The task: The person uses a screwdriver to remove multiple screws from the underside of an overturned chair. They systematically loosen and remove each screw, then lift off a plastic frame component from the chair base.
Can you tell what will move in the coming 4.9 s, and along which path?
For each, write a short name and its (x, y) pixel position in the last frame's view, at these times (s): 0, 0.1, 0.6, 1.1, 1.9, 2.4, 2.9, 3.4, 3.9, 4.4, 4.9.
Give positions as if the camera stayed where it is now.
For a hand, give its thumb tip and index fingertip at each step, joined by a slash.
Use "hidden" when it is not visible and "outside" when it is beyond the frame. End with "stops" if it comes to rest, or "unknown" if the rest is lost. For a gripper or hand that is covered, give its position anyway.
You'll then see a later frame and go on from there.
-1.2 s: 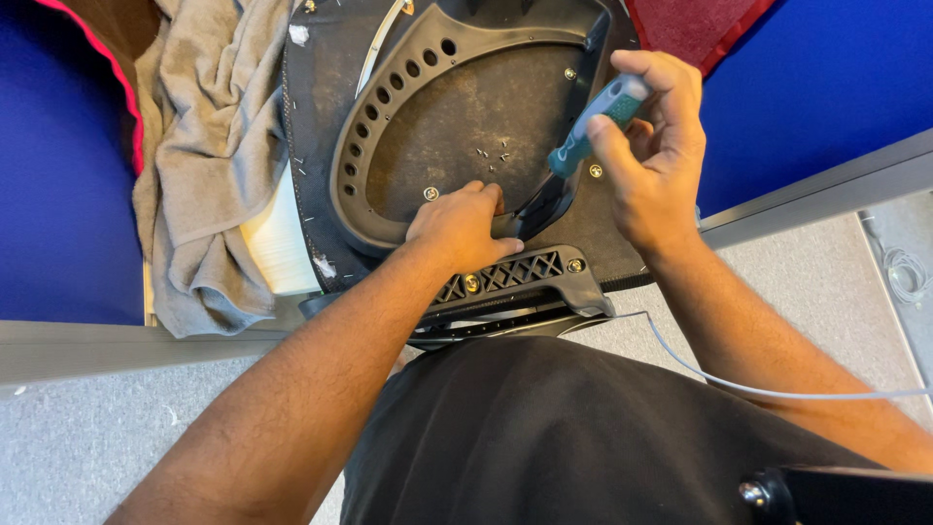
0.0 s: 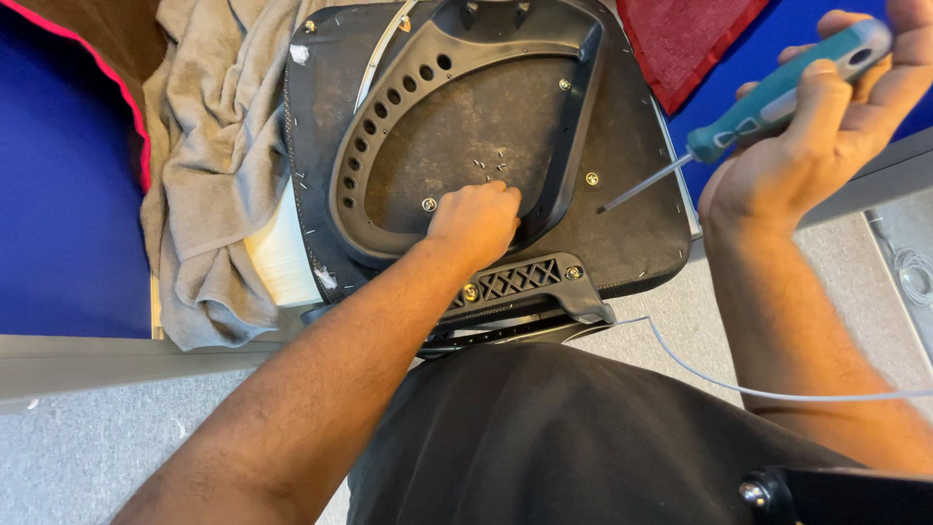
teal-handled screwdriver: (746, 122) (753, 126) (701, 164) (694, 173) (697, 175) (696, 179) (696, 182) (695, 181) (700, 190) (636, 204) (564, 228)
black plastic loop armrest frame with round holes: (405, 99) (405, 99) (405, 99) (405, 99) (405, 99) (405, 99) (405, 99) (405, 99) (405, 99) (395, 83) (361, 94)
left hand: (516, 223)/(507, 211) (517, 222)/(510, 208) (522, 218)/(507, 204) (515, 222)/(518, 209) (515, 219)/(513, 207) (519, 218)/(509, 204) (523, 221)/(513, 208) (514, 216)/(510, 206) (495, 157)/(491, 156) (358, 167)/(303, 134) (341, 175)/(298, 162)
right hand: (801, 84)/(874, 22) (810, 89)/(887, 20) (748, 115)/(785, 65) (739, 123)/(772, 78) (741, 128)/(777, 79) (739, 132)/(775, 83) (740, 133)/(773, 86) (737, 135)/(772, 85) (745, 147)/(782, 97) (636, 131)/(646, 101) (518, 160)/(524, 149)

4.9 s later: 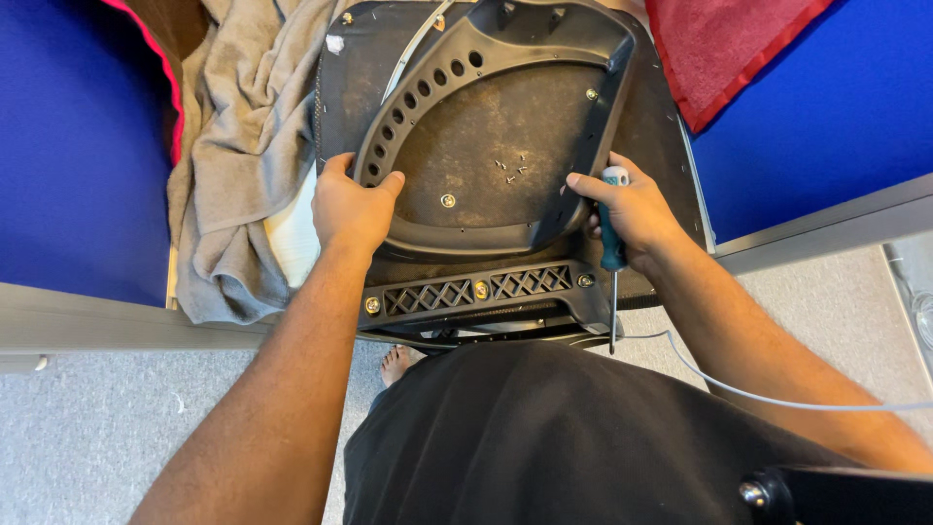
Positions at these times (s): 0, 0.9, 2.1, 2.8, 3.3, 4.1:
teal-handled screwdriver: (612, 248) (605, 226) (653, 197) (652, 192) (652, 192) hidden
black plastic loop armrest frame with round holes: (423, 104) (378, 67) (348, 43) (335, 61) (475, 141) (488, 173)
left hand: (399, 179)/(359, 163) (361, 109)/(366, 113) outside (322, 119)/(291, 40) (357, 214)/(367, 158) (292, 73)/(309, 92)
right hand: (571, 178)/(577, 168) (591, 148)/(591, 116) (645, 127)/(655, 116) (684, 10)/(619, 24) (653, 44)/(608, 60) (711, 108)/(642, 96)

